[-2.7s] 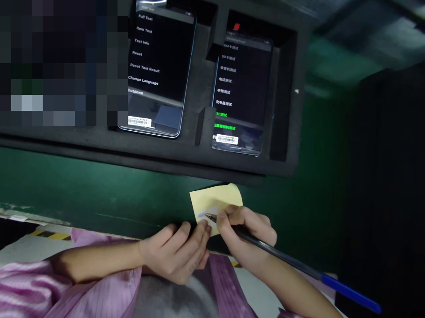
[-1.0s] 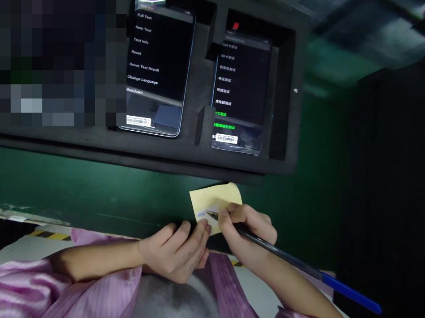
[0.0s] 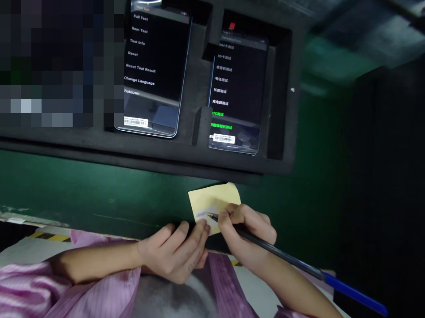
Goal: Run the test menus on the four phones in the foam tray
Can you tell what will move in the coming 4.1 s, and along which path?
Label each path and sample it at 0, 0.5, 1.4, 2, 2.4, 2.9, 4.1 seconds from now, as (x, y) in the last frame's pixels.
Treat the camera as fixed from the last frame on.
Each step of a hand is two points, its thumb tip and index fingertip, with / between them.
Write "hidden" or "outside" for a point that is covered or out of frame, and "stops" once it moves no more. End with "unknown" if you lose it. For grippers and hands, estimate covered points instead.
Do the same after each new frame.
ballpoint pen with blue cap: (297, 262) (296, 267) (242, 288) (233, 272) (230, 172) (176, 146) (255, 239)
yellow sticker backing sheet: (214, 205) (217, 211) (215, 234) (216, 232) (220, 223) (221, 216) (260, 214)
small white label sticker: (200, 215) (200, 215) (206, 228) (183, 181) (157, 125) (143, 106) (144, 109)
left hand: (205, 250)/(208, 229) (203, 250)/(208, 232) (202, 229)/(204, 221) (203, 231)/(198, 230) (202, 226)/(192, 224) (205, 225)/(193, 218) (199, 237)/(201, 220)
right hand: (223, 208)/(239, 234) (243, 220)/(232, 216) (218, 236)/(219, 245) (218, 251)/(214, 263) (165, 125)/(166, 131) (151, 107)/(137, 116) (249, 231)/(253, 216)

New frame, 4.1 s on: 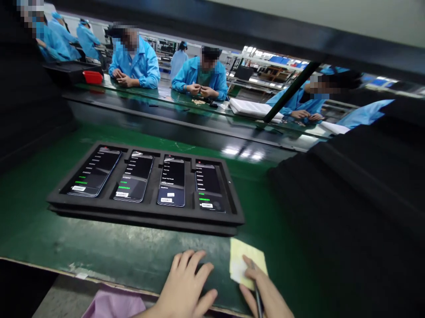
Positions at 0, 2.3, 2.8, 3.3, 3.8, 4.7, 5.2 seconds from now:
ballpoint pen with blue cap: (258, 296) hidden (276, 222) (276, 222) (276, 222) hidden hidden
yellow sticker backing sheet: (248, 262) hidden (279, 204) stops
black foam tray of four phones: hidden hidden (228, 213) (228, 213) (228, 213) (205, 224) (203, 222)

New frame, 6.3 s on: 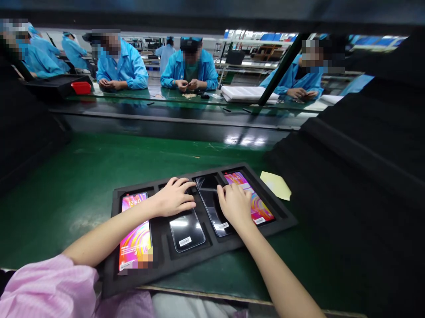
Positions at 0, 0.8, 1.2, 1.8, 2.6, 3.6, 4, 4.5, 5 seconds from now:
black foam tray of four phones: (199, 221) (199, 221) (199, 221) (195, 218) (190, 218) (197, 217) (197, 216) (196, 212) (197, 209)
left hand: (195, 206)/(191, 205) (182, 213)/(185, 211) (174, 220)/(173, 217) (113, 216)/(117, 205) (124, 252)/(112, 218) (123, 240)/(107, 216) (123, 241)/(109, 215) (124, 226)/(113, 207) (121, 225)/(124, 209)
right hand: (220, 188)/(223, 194) (240, 192)/(231, 198) (229, 211)/(222, 214) (242, 196)/(238, 189) (193, 234)/(180, 233) (261, 223)/(242, 219) (276, 216)/(258, 210) (257, 212)/(244, 204) (220, 221)/(205, 219)

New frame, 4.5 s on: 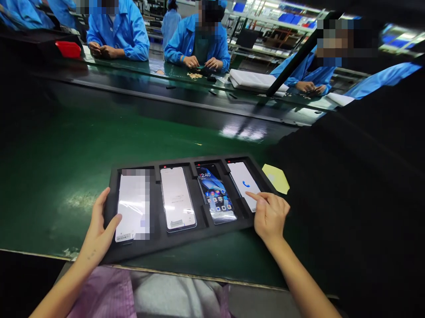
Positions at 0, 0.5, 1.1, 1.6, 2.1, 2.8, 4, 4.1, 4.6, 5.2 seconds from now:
left hand: (120, 211)/(107, 189) (117, 209)/(119, 193) (129, 233)/(144, 215) (128, 229)/(144, 213) (130, 226)/(142, 212) (129, 225)/(141, 210) (130, 225)/(140, 210) (130, 225)/(140, 210) (106, 233)/(122, 220) (111, 242)/(123, 222)
right hand: (259, 203)/(245, 195) (222, 211)/(205, 207) (210, 212)/(195, 209) (227, 214)/(212, 210) (266, 211)/(246, 203) (237, 215)/(221, 205) (279, 208)/(263, 201) (277, 209)/(260, 202) (201, 223)/(185, 214) (146, 226)/(142, 222)

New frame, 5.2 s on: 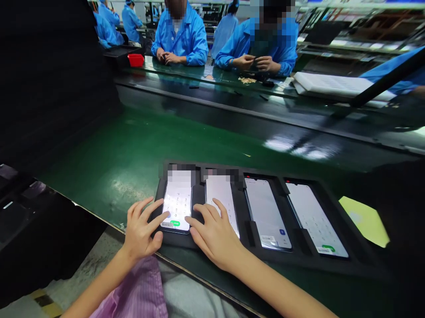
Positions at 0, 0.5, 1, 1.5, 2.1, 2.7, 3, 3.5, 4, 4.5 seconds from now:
left hand: (161, 230)/(169, 215) (161, 228)/(170, 206) (162, 227)/(170, 205) (160, 223)/(169, 210) (166, 217)/(170, 206) (160, 225)/(165, 210) (158, 225)/(164, 212) (157, 224)/(167, 214) (157, 223)/(167, 214) (218, 239)/(215, 223)
right hand: (192, 226)/(186, 221) (187, 222)/(179, 211) (191, 226)/(186, 220) (202, 227)/(193, 216) (208, 217)/(198, 205) (193, 204)/(190, 195) (196, 206)/(191, 195) (199, 217)/(192, 205) (201, 229)/(191, 215) (251, 230)/(235, 219)

